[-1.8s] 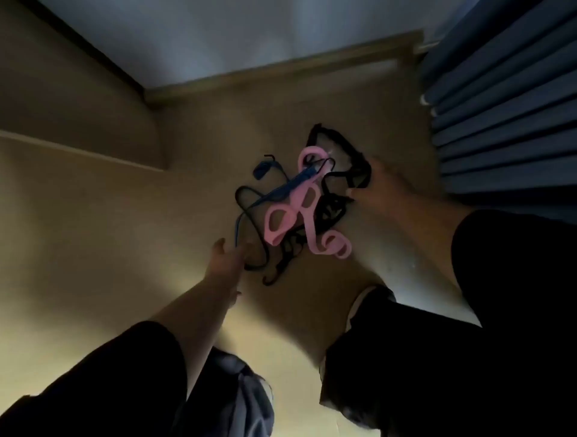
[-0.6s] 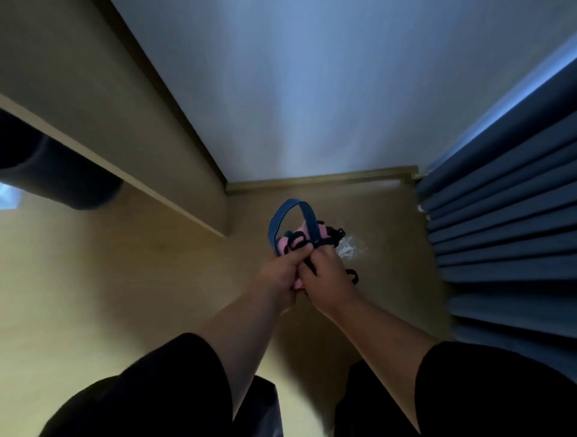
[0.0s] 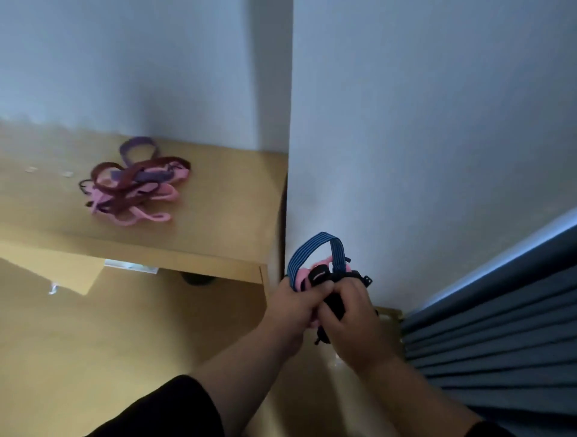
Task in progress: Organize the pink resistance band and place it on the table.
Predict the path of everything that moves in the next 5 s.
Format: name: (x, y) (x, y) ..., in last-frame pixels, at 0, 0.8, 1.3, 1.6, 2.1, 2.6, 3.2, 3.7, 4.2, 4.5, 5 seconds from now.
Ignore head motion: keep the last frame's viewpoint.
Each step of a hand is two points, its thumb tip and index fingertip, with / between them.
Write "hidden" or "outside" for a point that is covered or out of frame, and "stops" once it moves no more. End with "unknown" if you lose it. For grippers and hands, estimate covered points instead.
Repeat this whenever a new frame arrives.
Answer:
tangled bundle of straps and bands: (326, 279) outside (26, 37) (74, 84) (106, 136) (120, 149) (85, 132) (84, 128) (105, 148) (69, 138) (58, 132)
pink resistance band: hidden hidden hidden hidden hidden hidden (107, 135) (87, 127) (109, 151) (83, 122) (42, 50)
left hand: (332, 288)/(332, 277) (40, 79)/(29, 84) (61, 44)/(61, 40) (98, 88)/(97, 90) (110, 142)/(99, 136) (118, 142)/(116, 153) (92, 120)/(87, 131) (83, 138)/(66, 143) (83, 152)/(73, 155) (84, 143)/(81, 136) (83, 115)/(97, 107)
right hand: (320, 301)/(324, 302) (37, 105)/(36, 102) (53, 62)/(52, 70) (92, 100)/(84, 96) (130, 151)/(132, 152) (152, 154)/(163, 148) (109, 147)/(108, 142) (66, 161)/(86, 162) (97, 158)/(106, 164) (84, 124)/(78, 129) (48, 19)/(41, 26)

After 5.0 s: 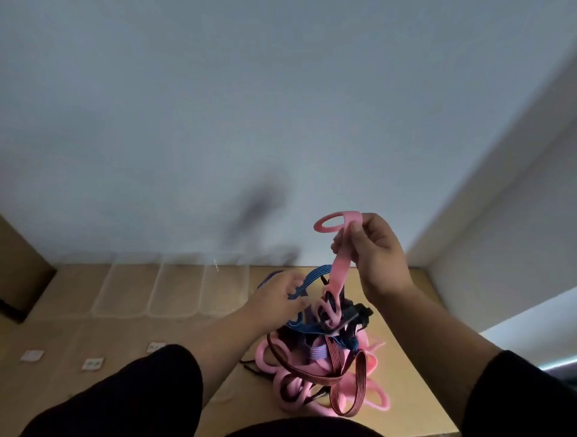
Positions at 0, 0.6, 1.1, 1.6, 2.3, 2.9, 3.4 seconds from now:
tangled bundle of straps and bands: (320, 338) (323, 342) (327, 343) (322, 348) (319, 353) (322, 346) (330, 370)
pink resistance band: (343, 257) (383, 224) (379, 262) (349, 297) (336, 315) (357, 298) (407, 274)
left hand: (310, 296)/(305, 275) (340, 283)/(329, 294) (329, 290)/(348, 291) (331, 299)/(323, 289) (331, 311)/(326, 306) (334, 286)/(334, 282) (352, 247)/(358, 245)
right hand: (354, 223)/(340, 229) (440, 173)/(421, 169) (410, 221)/(401, 215) (347, 271)/(352, 260) (327, 305)/(337, 295) (370, 284)/(368, 286) (496, 280)/(492, 276)

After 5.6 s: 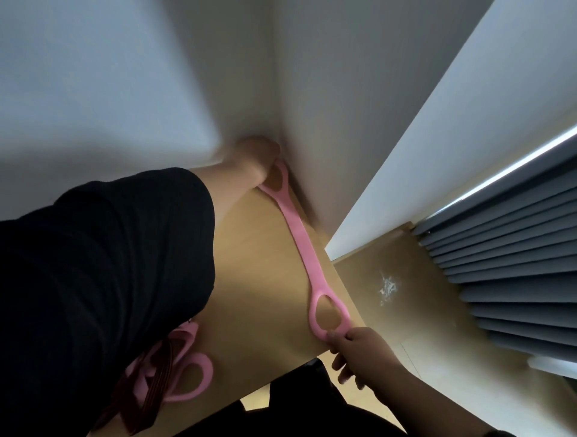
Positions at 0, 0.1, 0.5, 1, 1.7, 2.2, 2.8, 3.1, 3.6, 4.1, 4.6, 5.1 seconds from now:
tangled bundle of straps and bands: (158, 374) (158, 374) (158, 374) (158, 374) (136, 330) (123, 337) (145, 333) stops
pink resistance band: (302, 245) (304, 246) (302, 246) (312, 320) stops
pink resistance band: hidden hidden hidden hidden (163, 293) outside outside outside (38, 295) (95, 320) (111, 346) (178, 307)
right hand: (330, 334)/(332, 354) (327, 334)/(335, 360) (321, 326)/(327, 346) (201, 322)/(213, 331) (161, 293)/(171, 289) outside outside outside (129, 315)/(113, 302) (124, 287)/(80, 290) (89, 325)/(87, 287) (159, 299)/(181, 292)

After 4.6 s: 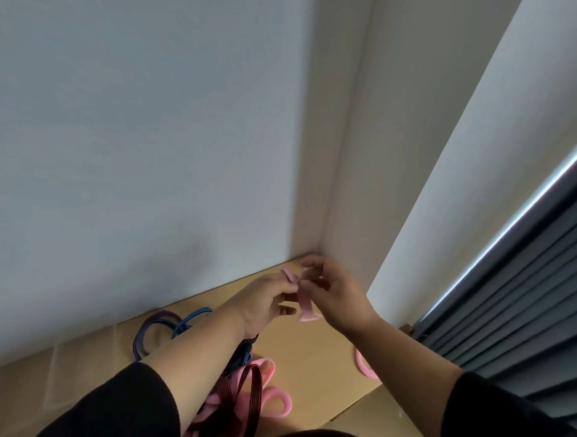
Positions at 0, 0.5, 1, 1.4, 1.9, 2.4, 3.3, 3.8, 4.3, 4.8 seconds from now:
pink resistance band: (302, 296) (307, 302) (321, 271) (349, 262) (346, 304) (353, 284) (350, 244) (347, 279) (344, 298) (346, 306)
left hand: (303, 287)/(309, 288) (300, 291)/(302, 303) (292, 312)/(296, 318) (312, 286)/(320, 286) (329, 273)/(340, 276) (346, 226)/(360, 230) (344, 171)/(353, 182) (322, 203)/(323, 205) (319, 238)/(313, 238) (314, 254)/(312, 257)
right hand: (301, 280)/(298, 265) (301, 293)/(305, 296) (341, 261)/(341, 263) (382, 264)/(379, 263) (349, 301)/(345, 292) (366, 318)/(351, 309) (341, 289)/(339, 291) (373, 340)/(370, 338) (374, 362)/(381, 359) (383, 359)/(389, 361)

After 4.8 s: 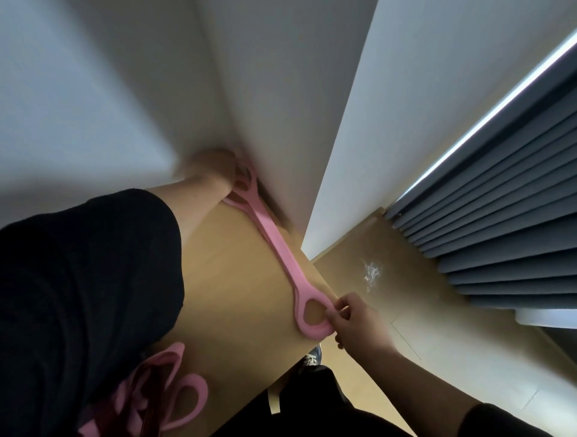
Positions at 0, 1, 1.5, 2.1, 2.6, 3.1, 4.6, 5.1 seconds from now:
tangled bundle of straps and bands: (149, 396) (149, 396) (149, 396) (83, 389) (78, 391) (128, 393) stops
pink resistance band: hidden hidden (156, 371) (83, 394) outside outside (271, 239) (280, 251)
left hand: (233, 177)/(231, 181) (121, 316)/(115, 328) (102, 417)/(72, 374) (68, 430)/(63, 372) (22, 381)/(33, 368) outside (225, 188)/(220, 162) (239, 201)/(237, 175)
right hand: (328, 310)/(336, 314) (252, 312)/(254, 305) (163, 361)/(168, 336) (99, 357)/(102, 366) outside outside (328, 308)/(326, 304) (327, 304)/(325, 300)

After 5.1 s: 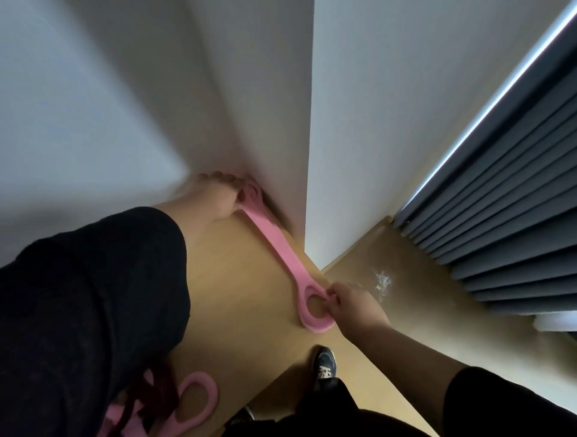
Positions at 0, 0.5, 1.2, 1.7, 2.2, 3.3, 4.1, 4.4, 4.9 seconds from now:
tangled bundle of straps and bands: (149, 401) (149, 401) (149, 401) (118, 367) (118, 364) (98, 374) stops
pink resistance band: (281, 250) (283, 252) (269, 248) stops
pink resistance band: (180, 414) (180, 414) (180, 414) (166, 424) (150, 420) (23, 401) outside (55, 308) (152, 276)
left hand: (243, 206)/(241, 183) (240, 211)/(238, 193) (165, 284)/(167, 262) (84, 406)/(84, 393) outside/(106, 416) (55, 412)/(72, 373) (10, 359)/(47, 344) (29, 318)/(21, 306) (11, 208)/(13, 200)
right hand: (327, 298)/(326, 296) (324, 301)/(330, 294) (240, 296)/(244, 275) (152, 415)/(168, 407) outside outside outside outside (183, 329)/(185, 328)

